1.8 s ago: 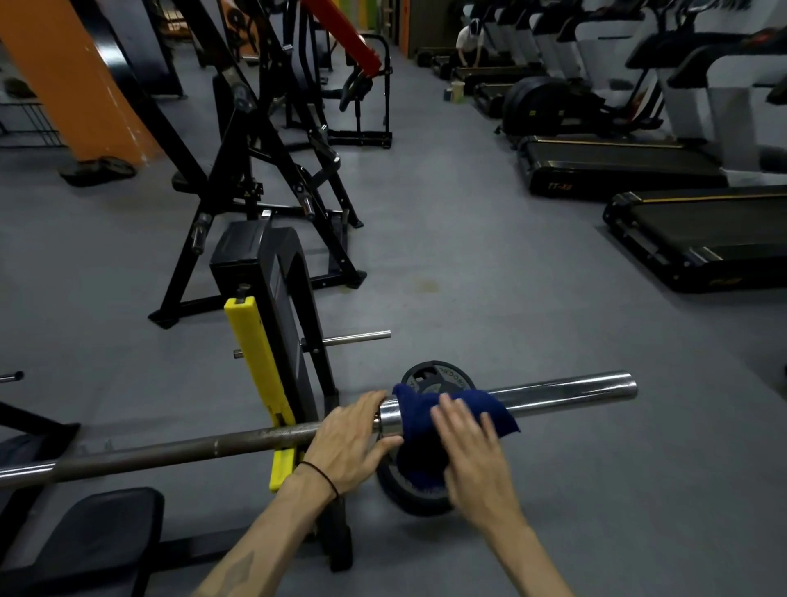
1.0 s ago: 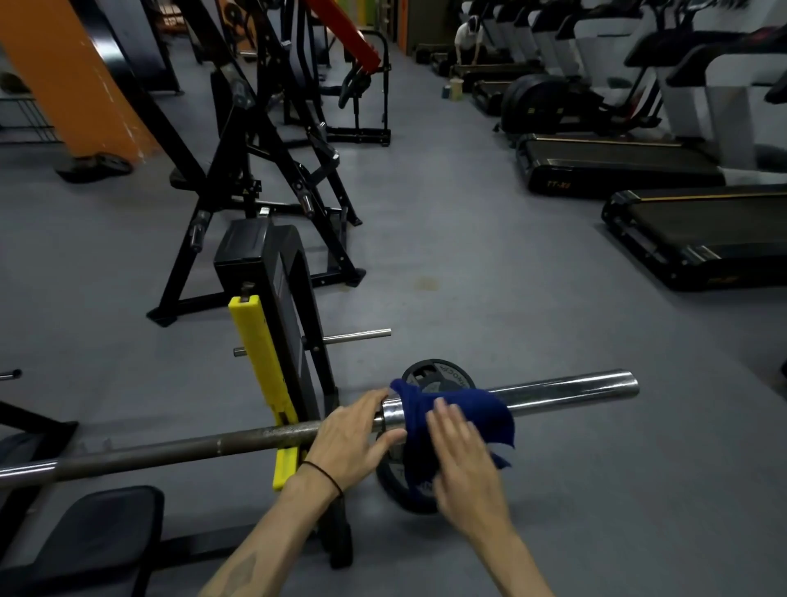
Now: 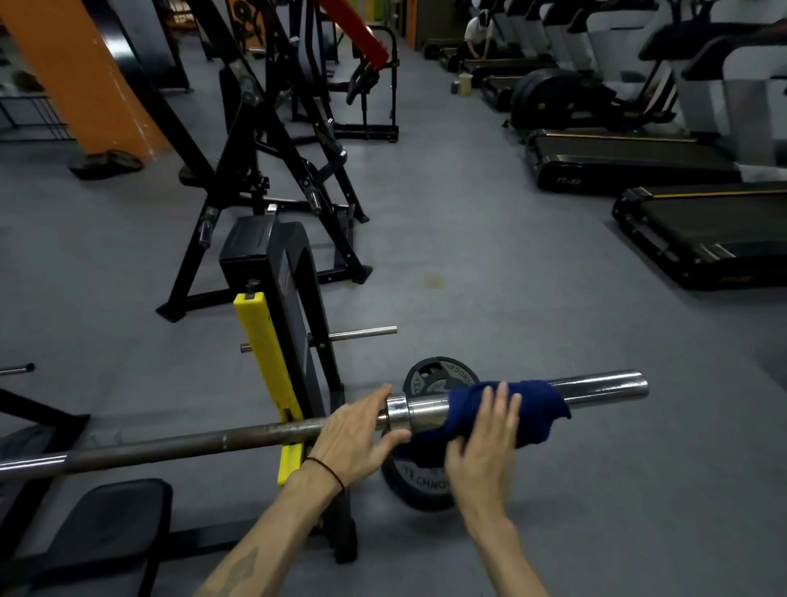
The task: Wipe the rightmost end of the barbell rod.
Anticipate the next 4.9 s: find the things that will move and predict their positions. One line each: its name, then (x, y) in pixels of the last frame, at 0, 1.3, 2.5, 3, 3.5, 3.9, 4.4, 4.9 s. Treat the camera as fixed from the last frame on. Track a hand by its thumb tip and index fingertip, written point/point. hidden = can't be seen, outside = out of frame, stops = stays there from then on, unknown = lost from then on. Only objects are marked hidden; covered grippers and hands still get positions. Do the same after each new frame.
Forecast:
blue cleaning cloth: (492, 411) (495, 414) (419, 408) (425, 415) (419, 421) (412, 420) (416, 417) (426, 420)
left hand: (408, 428)/(386, 379) (404, 431)/(381, 385) (368, 449)/(363, 427) (380, 459)/(361, 433) (385, 445)/(362, 430) (388, 442)/(365, 430) (392, 440)/(365, 423) (380, 438)/(369, 399)
right hand: (464, 446)/(494, 391) (431, 453)/(461, 394) (372, 436)/(364, 407) (382, 448)/(403, 401) (404, 436)/(419, 393) (393, 435)/(411, 391) (398, 432)/(422, 391) (379, 440)/(406, 394)

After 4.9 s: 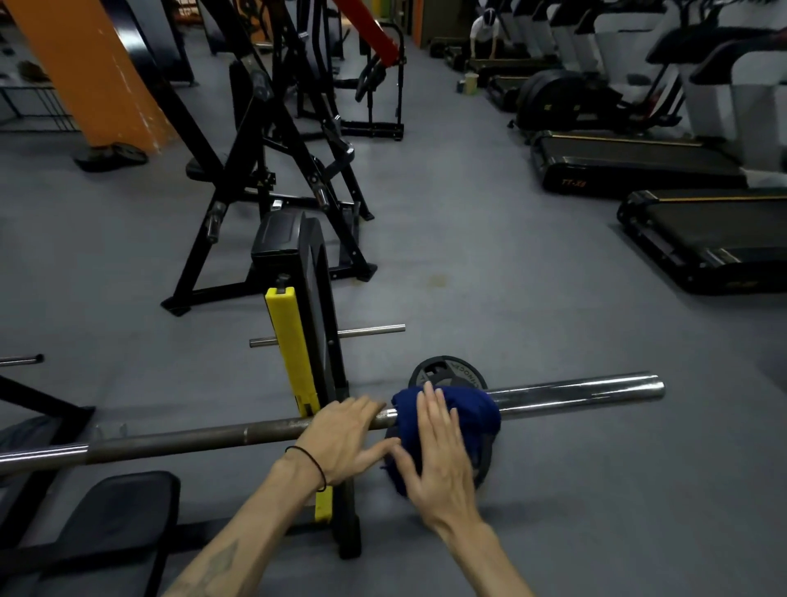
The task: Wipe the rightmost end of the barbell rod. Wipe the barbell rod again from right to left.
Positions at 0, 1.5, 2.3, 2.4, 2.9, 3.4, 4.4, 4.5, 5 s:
blue cleaning cloth: (446, 417) (460, 411) (443, 421) (438, 407) (421, 413) (425, 413) (348, 428) (352, 424) (367, 426)
steel barbell rod: (332, 426) (338, 424) (318, 427) (316, 425) (308, 426) (297, 429) (266, 432) stops
left hand: (400, 434)/(387, 396) (452, 399)/(448, 372) (331, 457)/(338, 417) (320, 456)/(329, 421) (254, 441)/(251, 415) (246, 439)/(243, 414) (238, 439)/(231, 424) (239, 440)/(229, 426) (249, 433)/(219, 440)
right hand: (400, 436)/(426, 391) (410, 449)/(419, 404) (397, 447)/(424, 395) (376, 459)/(394, 405) (406, 438)/(424, 390) (386, 416)/(390, 399) (297, 453)/(324, 408) (333, 437)/(359, 399) (312, 437)/(356, 401)

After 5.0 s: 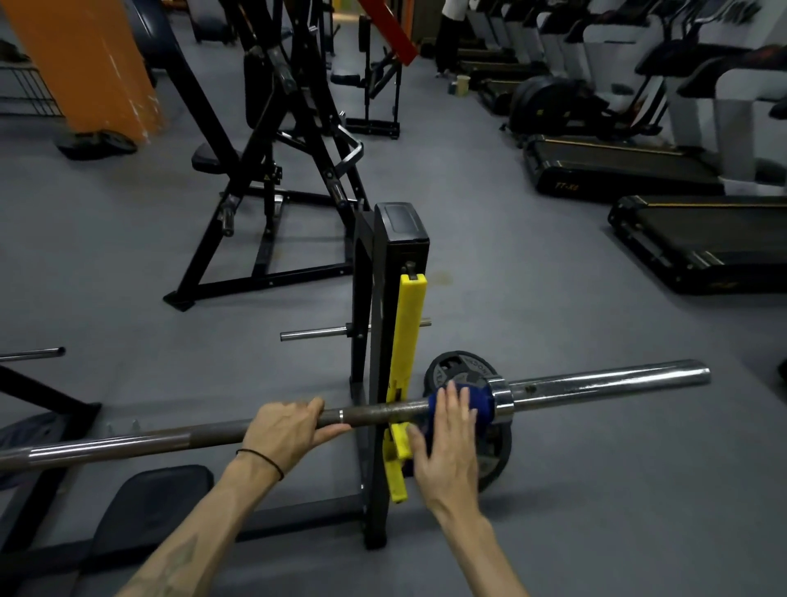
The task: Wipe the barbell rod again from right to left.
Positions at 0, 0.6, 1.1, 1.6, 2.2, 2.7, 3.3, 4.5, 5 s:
steel barbell rod: (354, 416) (359, 416) (360, 415) (366, 414) (365, 415) (373, 418) (369, 412) (350, 415) (354, 414)
left hand: (349, 416)/(311, 424) (339, 415)/(321, 418) (352, 425)/(327, 416) (353, 419)/(318, 420) (350, 417)/(324, 419) (349, 416)/(324, 415) (349, 411)/(329, 411) (359, 423)/(327, 411) (358, 414)/(322, 422)
right hand: (414, 418)/(444, 386) (431, 412)/(447, 381) (412, 406)/(441, 379) (389, 433)/(411, 388) (424, 412)/(450, 380) (405, 424)/(425, 383) (418, 413)/(436, 384) (412, 444)/(426, 391) (430, 423)/(458, 380)

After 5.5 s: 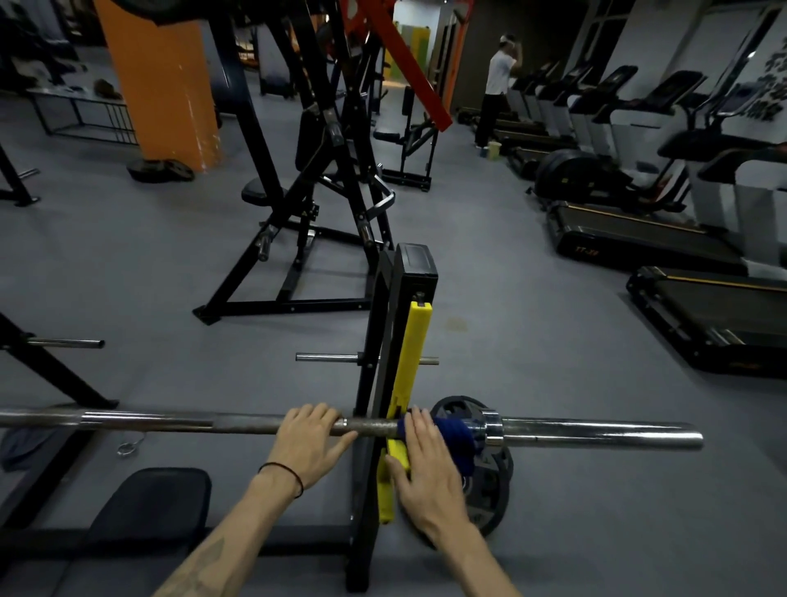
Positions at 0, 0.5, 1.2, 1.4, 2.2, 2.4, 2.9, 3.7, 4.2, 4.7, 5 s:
right hand: (388, 448)/(412, 409) (427, 438)/(449, 408) (404, 448)/(424, 412) (404, 435)/(435, 407) (391, 443)/(415, 410) (428, 436)/(450, 406) (395, 435)/(424, 406) (383, 457)/(410, 415) (425, 439)/(450, 407) (396, 435)/(429, 406) (428, 428)/(455, 402)

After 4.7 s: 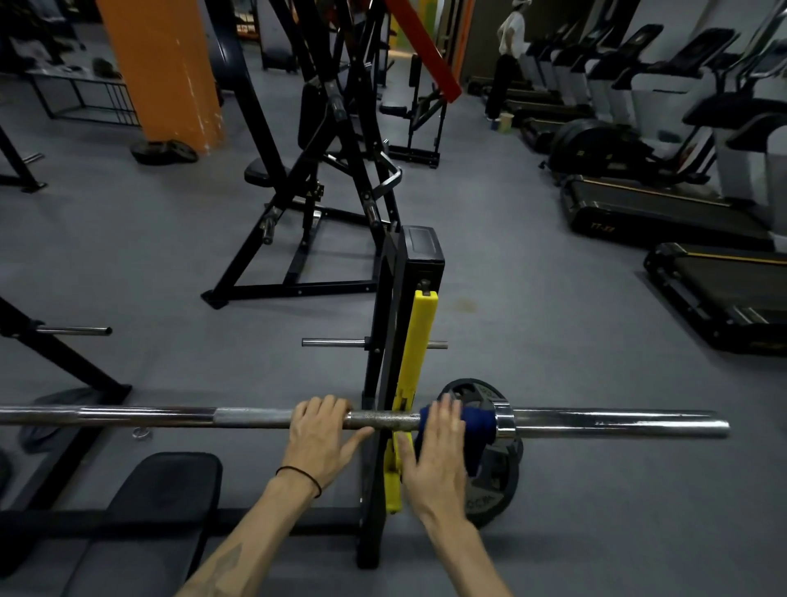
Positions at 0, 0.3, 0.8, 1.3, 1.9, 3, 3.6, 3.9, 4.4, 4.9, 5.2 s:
blue cleaning cloth: (465, 426) (458, 422) (458, 428) (453, 421) (454, 428) (462, 426) (452, 424) (454, 426) (463, 427) (442, 421) (451, 426)
left hand: (369, 424)/(349, 419) (372, 419)/(347, 421) (369, 418)/(350, 420) (366, 423)/(352, 410) (365, 424)/(351, 410) (371, 416)/(353, 415) (364, 428)/(355, 403) (367, 434)/(356, 410) (371, 425)/(356, 415) (374, 416)/(359, 410) (366, 431)/(359, 396)
right hand: (402, 430)/(436, 398) (435, 423)/(465, 394) (395, 440)/(426, 400) (439, 429)/(460, 397) (393, 439)/(422, 402) (395, 431)/(427, 398) (427, 425)/(458, 396) (439, 427)/(467, 398) (395, 432)/(427, 399) (410, 443)/(432, 402) (392, 452)/(423, 410)

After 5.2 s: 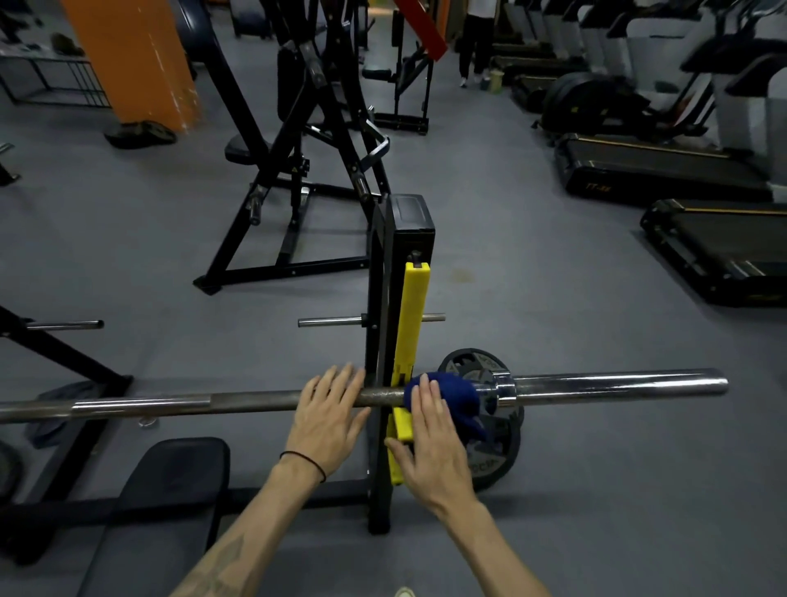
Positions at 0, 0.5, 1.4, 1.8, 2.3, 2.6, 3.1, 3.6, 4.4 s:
blue cleaning cloth: (450, 398) (456, 394) (465, 398) (461, 397) (448, 394) (443, 392) (356, 407) (227, 372) (362, 407)
steel barbell rod: (364, 398) (363, 398) (364, 398) (365, 398) (373, 400) (361, 399) (319, 400) stops
left hand: (365, 408)/(356, 374) (365, 415)/(358, 381) (373, 389)/(360, 395) (361, 405)/(354, 376) (351, 406)/(345, 375) (340, 406)/(338, 378) (273, 417)/(277, 387) (234, 411)/(235, 390) (207, 404)/(206, 386)
right hand: (392, 427)/(421, 384) (442, 404)/(468, 373) (397, 411)/(430, 375) (401, 405)/(430, 374) (412, 408)/(430, 382) (402, 398)/(407, 387) (272, 394)/(276, 384) (235, 367)/(245, 368) (304, 387)/(322, 382)

